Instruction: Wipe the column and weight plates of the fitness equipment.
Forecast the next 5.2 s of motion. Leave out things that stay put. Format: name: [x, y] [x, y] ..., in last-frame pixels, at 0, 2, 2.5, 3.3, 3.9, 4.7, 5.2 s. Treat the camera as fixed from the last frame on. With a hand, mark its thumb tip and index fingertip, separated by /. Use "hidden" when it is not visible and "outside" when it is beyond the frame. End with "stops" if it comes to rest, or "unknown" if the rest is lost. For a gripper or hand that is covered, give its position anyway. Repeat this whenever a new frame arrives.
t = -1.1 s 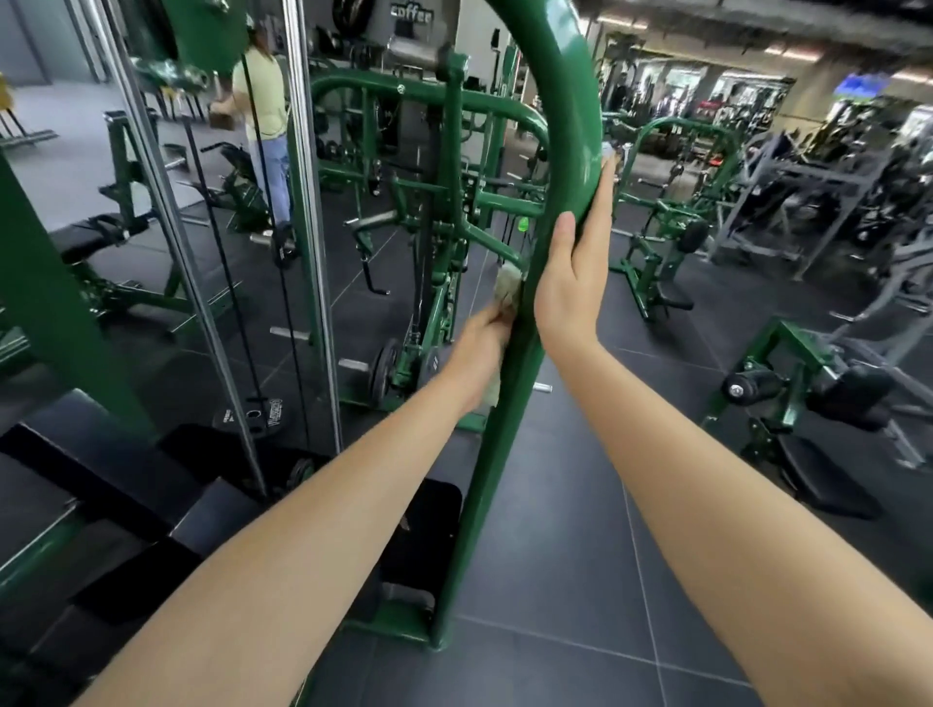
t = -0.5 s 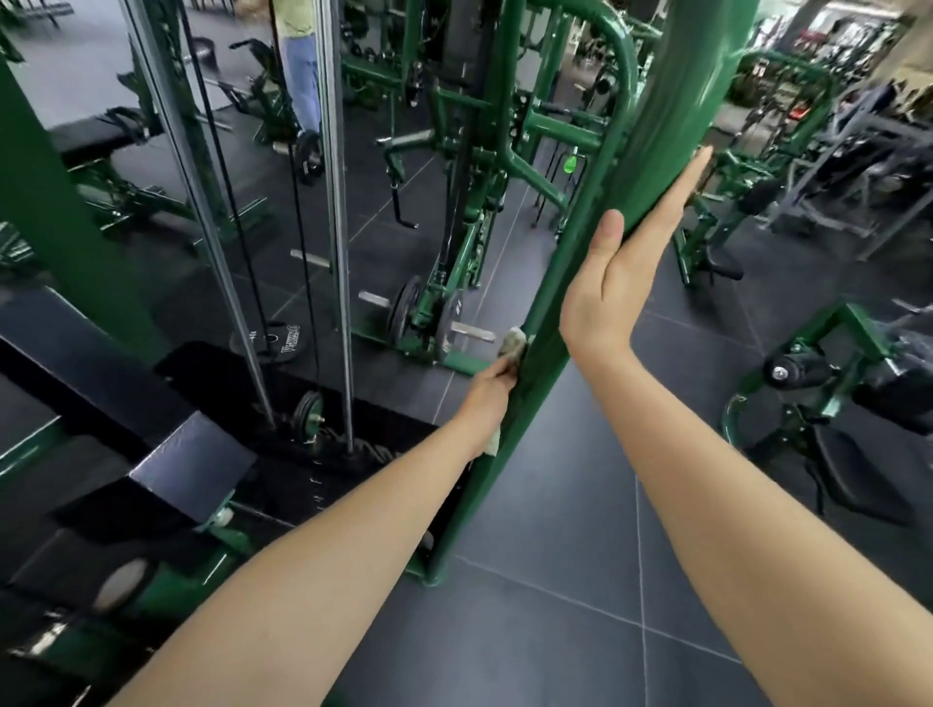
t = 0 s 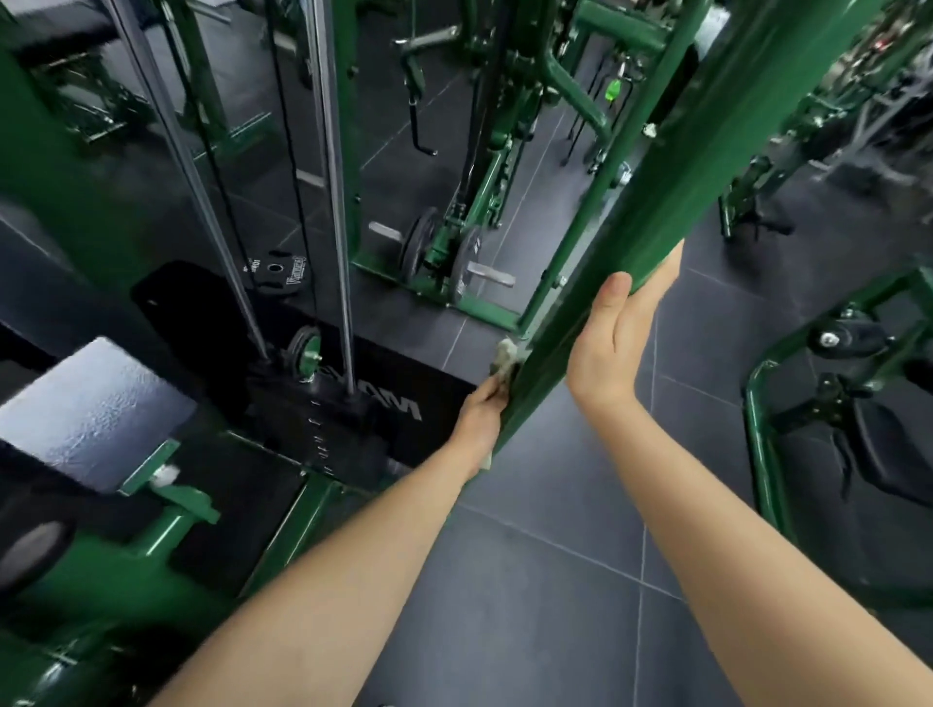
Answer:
light green rag: [504, 364] [456, 463] [440, 499] [430, 515] [420, 508] [408, 500] [398, 493]
left hand: [506, 393]/[511, 377] [452, 469]/[459, 455] [433, 489]/[440, 483] [427, 507]/[435, 500] [428, 507]/[428, 507] [406, 516]/[415, 496] [403, 514]/[409, 489]
right hand: [621, 271]/[671, 233] [476, 454]/[512, 432] [460, 478]/[486, 457] [452, 492]/[474, 469] [431, 512]/[455, 500] [419, 538]/[417, 537] [422, 543]/[422, 545]

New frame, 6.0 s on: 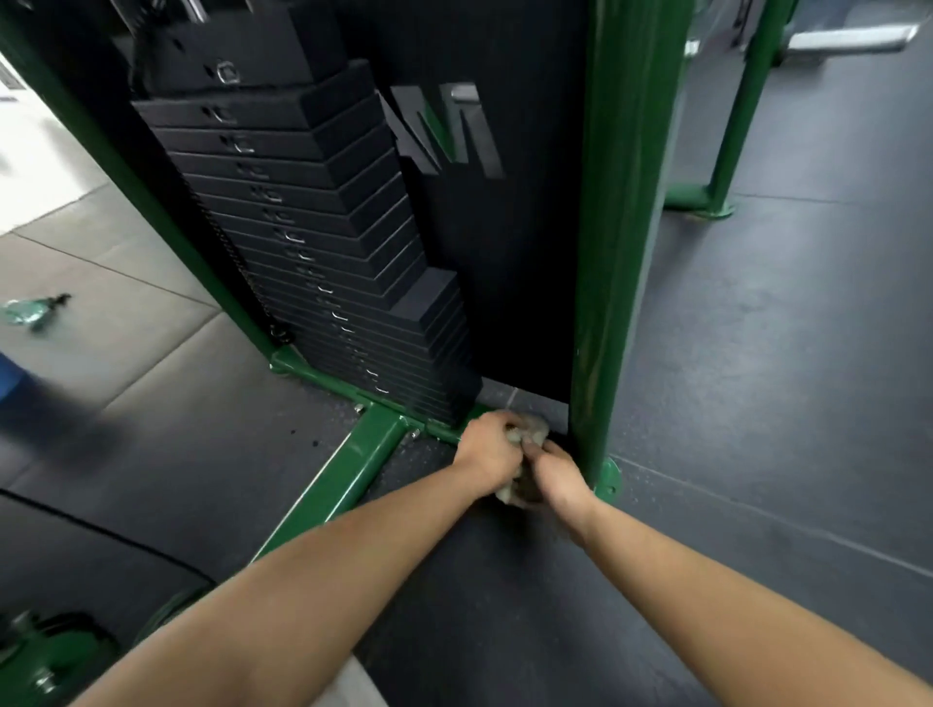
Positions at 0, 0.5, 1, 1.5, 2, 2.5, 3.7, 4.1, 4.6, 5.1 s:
light green rag: [523, 452] [464, 268] [340, 75] [365, 135] [361, 182] [352, 163] [388, 193] [405, 202] [426, 227] [438, 240]
left hand: [519, 445]/[525, 429] [401, 260]/[390, 205] [274, 169]/[267, 82] [281, 177]/[271, 74] [299, 193]/[271, 86] [300, 183]/[271, 86] [317, 204]/[274, 90] [320, 205]/[273, 92] [327, 212]/[277, 97] [331, 224]/[283, 110]
right hand: [522, 442]/[514, 446] [466, 282]/[479, 258] [333, 161]/[305, 78] [355, 196]/[342, 140] [365, 253]/[338, 193] [328, 238]/[318, 171] [358, 264]/[356, 214] [362, 265]/[366, 221] [394, 277]/[390, 239] [418, 279]/[414, 247]

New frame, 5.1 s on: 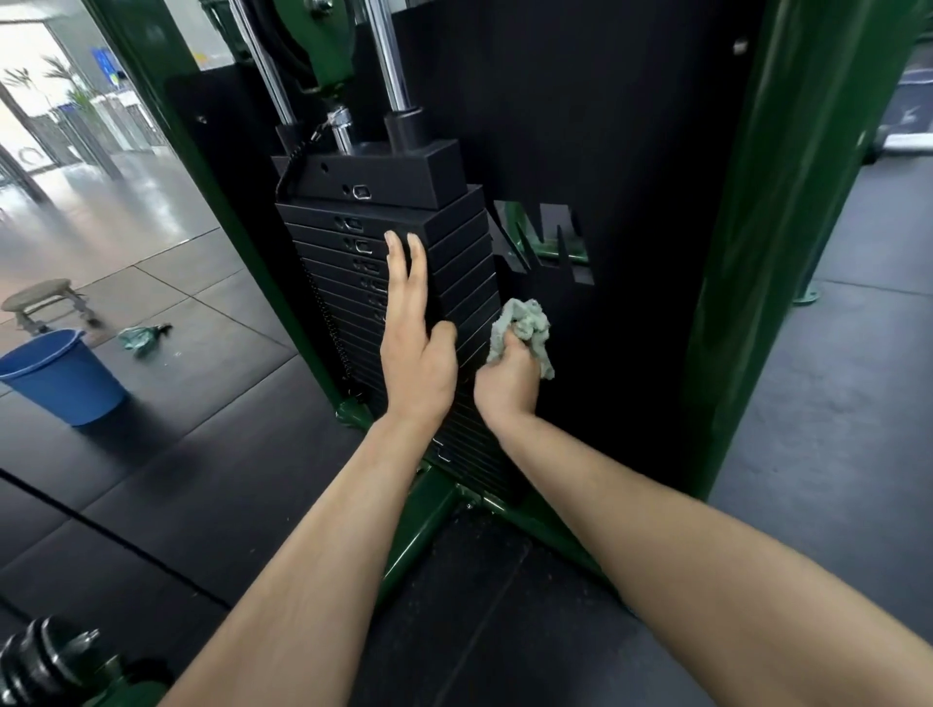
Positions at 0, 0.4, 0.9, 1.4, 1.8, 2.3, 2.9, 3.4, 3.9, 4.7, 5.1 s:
light green rag: [522, 332] [518, 353] [505, 366] [500, 375] [520, 369] [542, 376] [537, 383] [543, 381] [541, 410] [552, 413] [554, 444]
left hand: [436, 328]/[410, 233] [439, 356]/[423, 264] [444, 389]/[431, 304] [460, 401]/[439, 322] [464, 438]/[471, 378] [456, 449]/[484, 387] [449, 463]/[489, 402] [452, 464]/[488, 400] [451, 463]/[489, 401] [448, 481]/[493, 399] [450, 486]/[492, 400]
right hand: [500, 368]/[497, 336] [477, 387]/[483, 365] [501, 415]/[492, 398] [489, 431]/[480, 415] [505, 393]/[510, 374] [516, 388]/[516, 372] [515, 419]/[509, 401] [516, 410]/[517, 385] [515, 436]/[519, 408] [523, 442]/[518, 426] [531, 473]/[541, 448]

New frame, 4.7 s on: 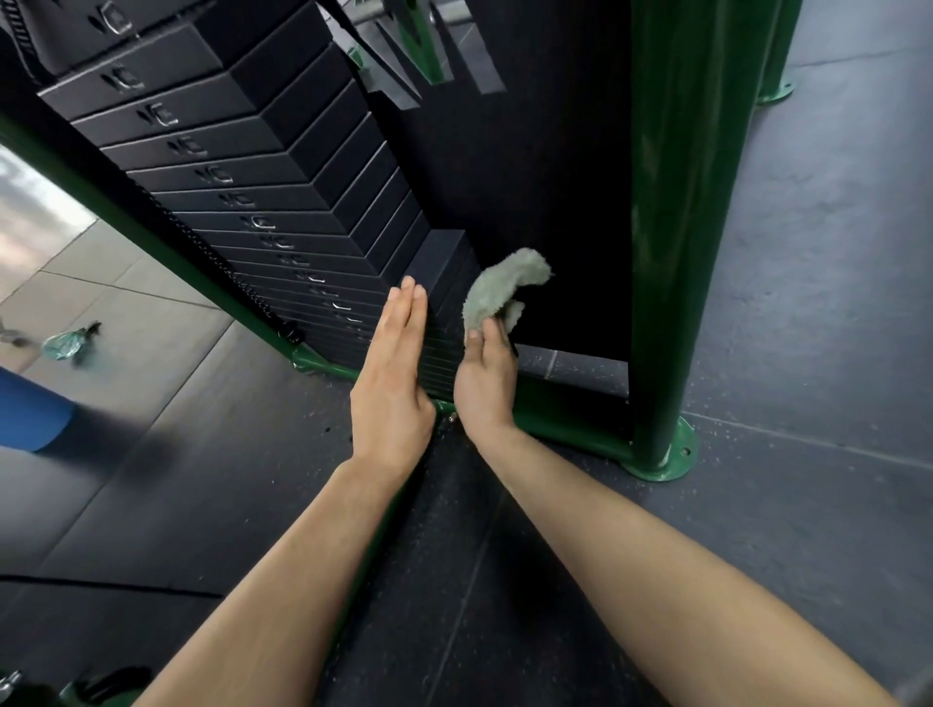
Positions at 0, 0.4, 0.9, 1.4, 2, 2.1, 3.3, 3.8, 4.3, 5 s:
light green rag: [503, 289] [518, 326] [505, 345] [449, 238] [666, 591] outside hidden hidden hidden hidden
left hand: [393, 398]/[415, 286] [397, 403]/[415, 287] [403, 400]/[413, 285] [445, 370]/[423, 329] outside outside unknown
right hand: [477, 332]/[468, 315] [499, 365]/[506, 335] [471, 370]/[481, 339] [425, 306]/[426, 252] [691, 626]/[663, 568] outside unknown

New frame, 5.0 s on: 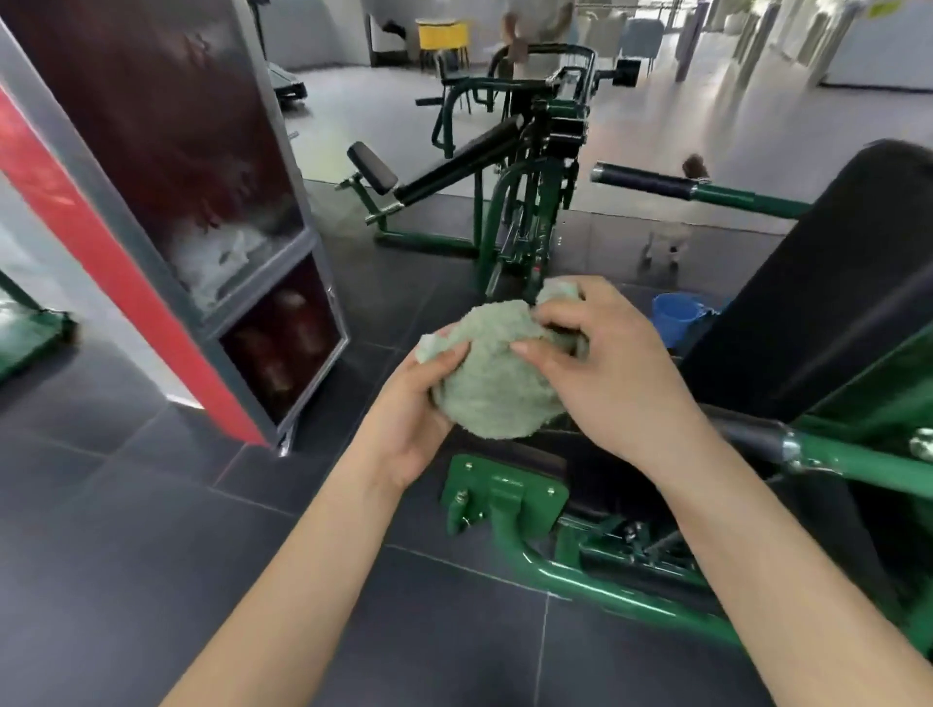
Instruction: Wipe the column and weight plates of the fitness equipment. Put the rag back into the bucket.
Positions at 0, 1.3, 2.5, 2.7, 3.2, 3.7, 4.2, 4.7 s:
light green rag: [500, 369] [378, 247] [629, 178] [656, 184] [705, 225] [682, 282] [672, 301] [671, 301]
left hand: [462, 349]/[477, 332] [381, 231]/[388, 236] [640, 166]/[642, 174] [669, 177]/[665, 185] [711, 215]/[705, 223] [680, 276]/[680, 289] [663, 292]/[658, 298] [659, 297]/[660, 297]
right hand: [515, 344]/[518, 324] [384, 224]/[387, 231] [644, 177]/[649, 183] [666, 184]/[663, 190] [706, 220]/[704, 225] [692, 279]/[684, 281] [676, 305]/[677, 309] [682, 307]/[686, 311]

